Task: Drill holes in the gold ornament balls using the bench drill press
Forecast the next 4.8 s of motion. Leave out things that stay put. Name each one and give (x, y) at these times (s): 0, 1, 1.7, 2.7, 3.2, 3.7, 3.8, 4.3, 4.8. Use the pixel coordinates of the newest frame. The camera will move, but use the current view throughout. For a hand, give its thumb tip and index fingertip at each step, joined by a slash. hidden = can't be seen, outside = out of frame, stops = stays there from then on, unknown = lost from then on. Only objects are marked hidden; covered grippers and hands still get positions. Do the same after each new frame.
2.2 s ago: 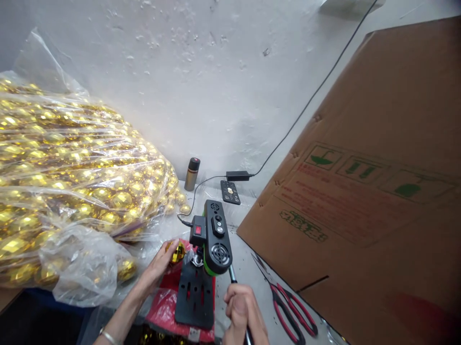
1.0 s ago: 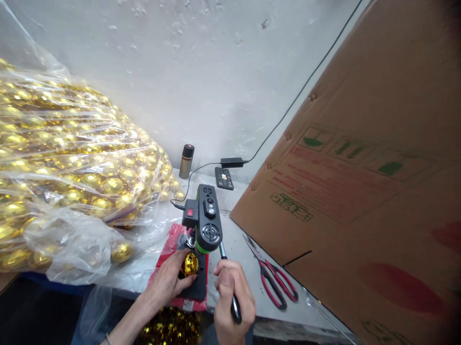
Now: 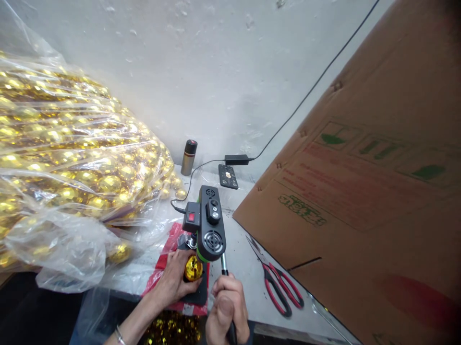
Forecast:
gold ornament ball: (194, 268) (194, 268) (196, 266) (194, 282) hidden hidden hidden hidden hidden
gold ornament ball: hidden hidden hidden hidden hidden (164, 236) (173, 251) (187, 265) (191, 260)
drill press lever with black grip: (228, 300) (227, 300) (228, 296) (240, 289) (236, 292) (232, 296) stops
left hand: (194, 277)/(194, 261) (195, 278)/(195, 259) (194, 277)/(197, 256) (192, 299)/(195, 268) unknown
right hand: (228, 295)/(210, 305) (223, 298)/(208, 302) (225, 294)/(211, 302) (233, 269)/(221, 286) unknown

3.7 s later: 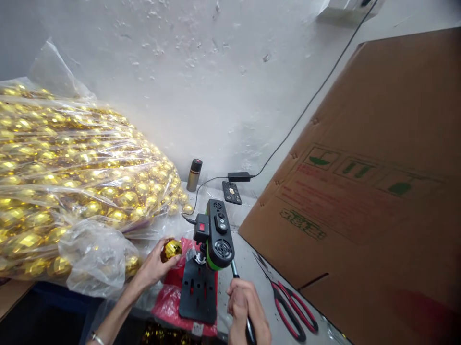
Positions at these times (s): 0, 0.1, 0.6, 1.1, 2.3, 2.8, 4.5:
gold ornament ball: (172, 251) (181, 267) (195, 282) (198, 277) (197, 281) (201, 288) (203, 288)
left hand: (176, 253)/(174, 240) (185, 271)/(186, 254) (196, 291)/(198, 278) (200, 288)/(200, 275) (196, 292)/(201, 270) (202, 298)/(203, 277) (204, 301)/(205, 276)
right hand: (239, 287)/(225, 307) (239, 287)/(228, 307) (239, 292)/(229, 312) (240, 292)/(229, 312) (240, 292)/(228, 309) (240, 296)/(225, 313) (239, 309)/(225, 321)

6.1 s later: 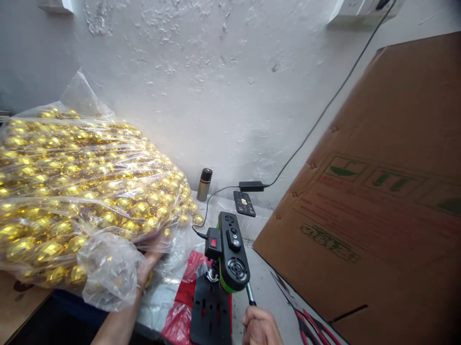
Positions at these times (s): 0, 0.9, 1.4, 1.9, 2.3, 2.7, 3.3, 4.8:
gold ornament ball: hidden (195, 289) (209, 303) (213, 307) (213, 309) (214, 309) (215, 308) hidden
drill press lever with black grip: hidden (263, 337) (263, 336) (260, 341) (258, 344) (257, 344) (256, 344) hidden

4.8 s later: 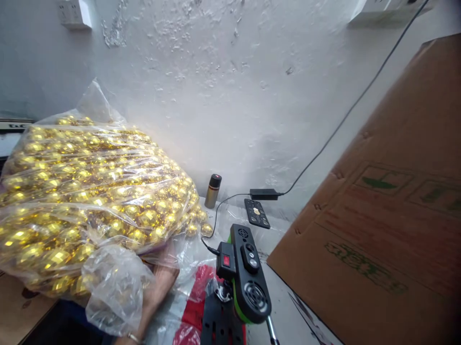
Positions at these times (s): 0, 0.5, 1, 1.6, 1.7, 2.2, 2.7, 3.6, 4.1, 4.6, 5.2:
gold ornament ball: hidden hidden (199, 298) (216, 324) (216, 323) (220, 327) (223, 332) stops

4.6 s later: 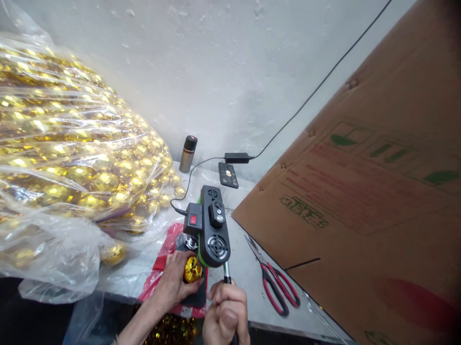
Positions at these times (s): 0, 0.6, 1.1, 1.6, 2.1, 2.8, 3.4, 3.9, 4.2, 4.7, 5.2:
gold ornament ball: hidden hidden hidden (146, 227) (168, 260) (181, 257) (190, 274) (191, 268) stops
drill press lever with black grip: (230, 309) (229, 304) (232, 305) (235, 305) (239, 306) (245, 304) (243, 307) (241, 305) (233, 307) stops
left hand: (195, 276)/(194, 261) (197, 277)/(196, 257) (153, 241)/(156, 235) (155, 228)/(151, 216) (172, 255)/(172, 249) (186, 256)/(180, 244) (187, 282)/(190, 260) (194, 277)/(194, 258) stops
right hand: (229, 310)/(213, 317) (228, 297)/(215, 311) unknown

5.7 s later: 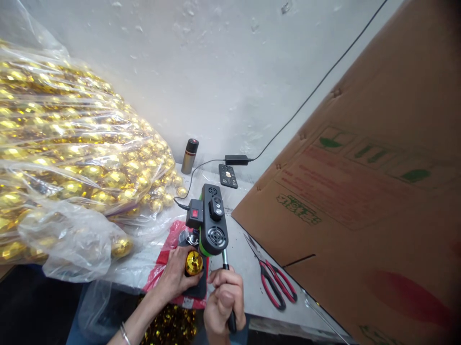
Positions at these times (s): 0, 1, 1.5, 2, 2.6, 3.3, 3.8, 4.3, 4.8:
drill press lever with black grip: (228, 290) (239, 286) (238, 286) (236, 286) (237, 287) (236, 289) (232, 290) stops
right hand: (224, 291)/(211, 294) (236, 278)/(222, 295) unknown

